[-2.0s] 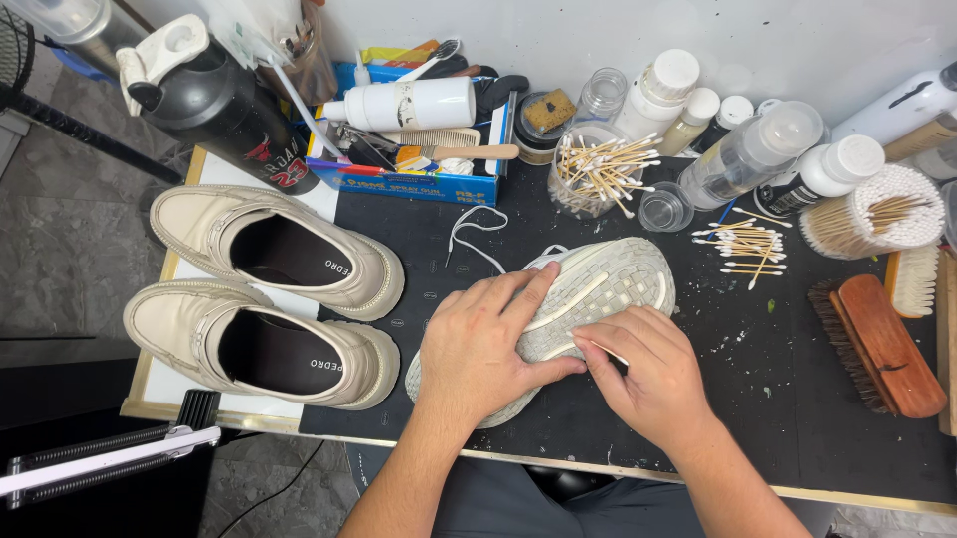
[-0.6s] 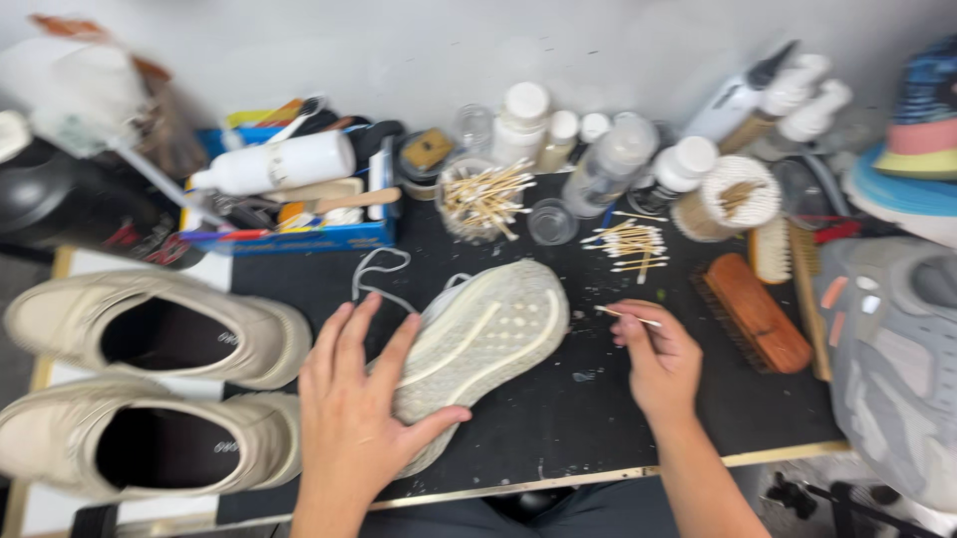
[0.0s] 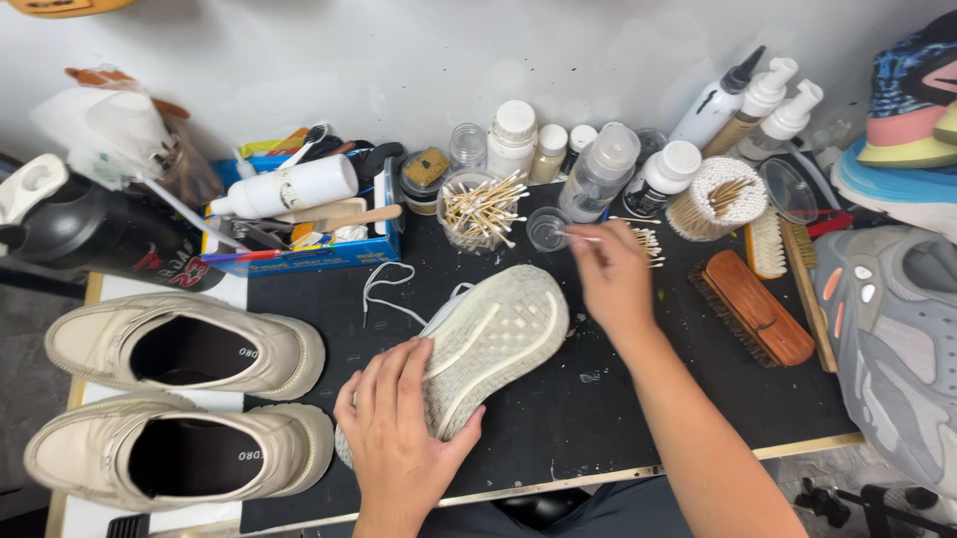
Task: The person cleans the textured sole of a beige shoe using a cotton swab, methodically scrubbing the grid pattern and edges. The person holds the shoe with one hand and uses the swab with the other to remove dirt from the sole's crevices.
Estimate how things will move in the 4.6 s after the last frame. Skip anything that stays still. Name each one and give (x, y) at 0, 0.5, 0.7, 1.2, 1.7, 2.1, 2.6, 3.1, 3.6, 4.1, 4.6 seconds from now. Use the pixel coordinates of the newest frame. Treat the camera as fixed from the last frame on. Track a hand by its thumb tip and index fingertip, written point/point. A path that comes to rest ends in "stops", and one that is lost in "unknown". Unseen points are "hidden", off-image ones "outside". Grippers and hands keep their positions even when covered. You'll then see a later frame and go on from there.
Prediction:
beige sneaker with textured sole: (456, 366) (501, 363) (491, 361) stops
wooden cotton swab: (579, 235) (599, 348) (560, 341) (548, 353) (539, 357) (539, 359) (542, 350) (533, 361) (533, 364) (535, 361) (528, 351)
left hand: (482, 418)/(427, 345) (526, 415)/(510, 317) (524, 412)/(505, 314) (520, 411)/(500, 314) (520, 409)/(499, 310) stops
right hand: (572, 238)/(569, 229) (582, 353)/(582, 343) (549, 351)/(546, 341) (535, 360)/(531, 348) (524, 359)/(521, 348) (526, 362)/(520, 352) (529, 353)/(525, 344) (521, 367)/(515, 355) (523, 369)/(515, 357) (523, 365)/(517, 355) (518, 358)/(510, 344)

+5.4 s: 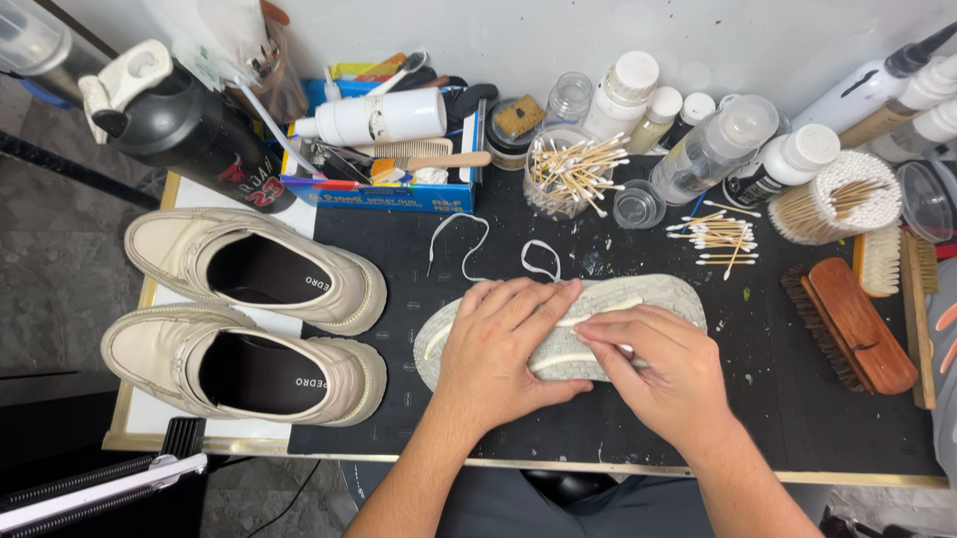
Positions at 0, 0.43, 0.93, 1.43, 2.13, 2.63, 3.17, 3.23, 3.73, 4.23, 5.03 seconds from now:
beige sneaker with textured sole: (559, 333) (560, 334) (560, 333) (558, 336) (561, 335) (557, 335) (559, 337) (562, 337) (501, 339) (505, 331) (515, 330)
wooden cotton swab: (604, 342) (606, 350) (606, 365) (604, 344) (606, 350) (595, 351) (641, 342) (659, 347) (702, 288) (648, 216) (570, 338)
left hand: (583, 390)/(576, 284) (583, 392)/(578, 286) (584, 390)/(576, 284) (585, 393)/(578, 284) (585, 395)/(578, 286) (583, 391)/(575, 284) (586, 397)/(581, 292) (586, 397)/(581, 294) (537, 382)/(474, 314) (525, 381)/(482, 290) (506, 333)/(489, 289)
right hand: (588, 343)/(586, 331) (595, 351)/(589, 338) (581, 358)/(590, 353) (601, 343)/(601, 340) (607, 349)/(604, 345) (595, 357)/(591, 354) (637, 348)/(637, 340) (652, 352)/(655, 339) (695, 285)/(695, 280) (638, 215)/(651, 215) (565, 347)/(562, 329)

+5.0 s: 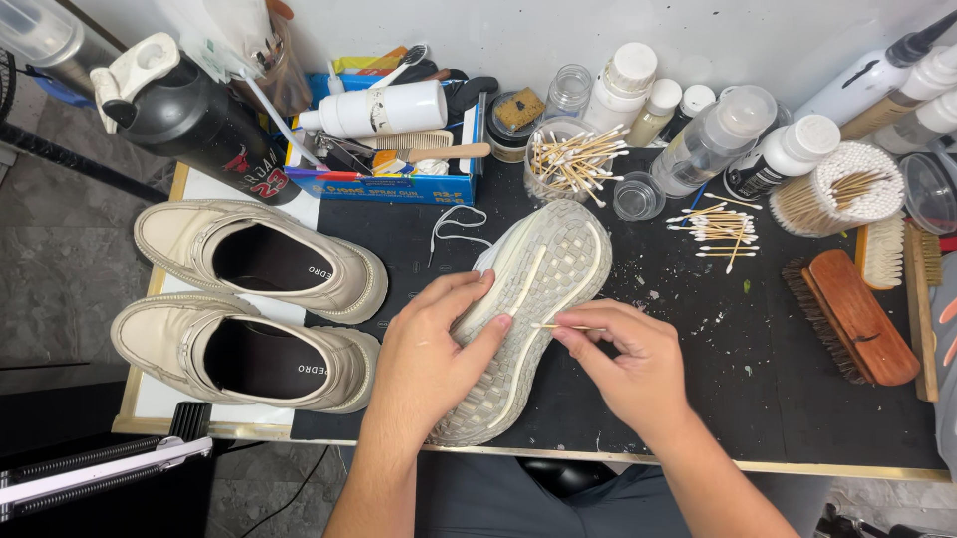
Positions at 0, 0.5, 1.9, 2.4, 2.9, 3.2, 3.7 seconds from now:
wooden cotton swab: (568, 327) (539, 329) (610, 184) hidden hidden hidden hidden
wooden cotton swab: hidden hidden hidden hidden (717, 247) (696, 239) (681, 178)
right hand: (564, 336)/(561, 317) (532, 335)/(535, 323) (603, 183)/(601, 169) (730, 257)/(740, 257) (716, 264)/(725, 265) (696, 261)/(701, 262) (668, 183)/(672, 174)

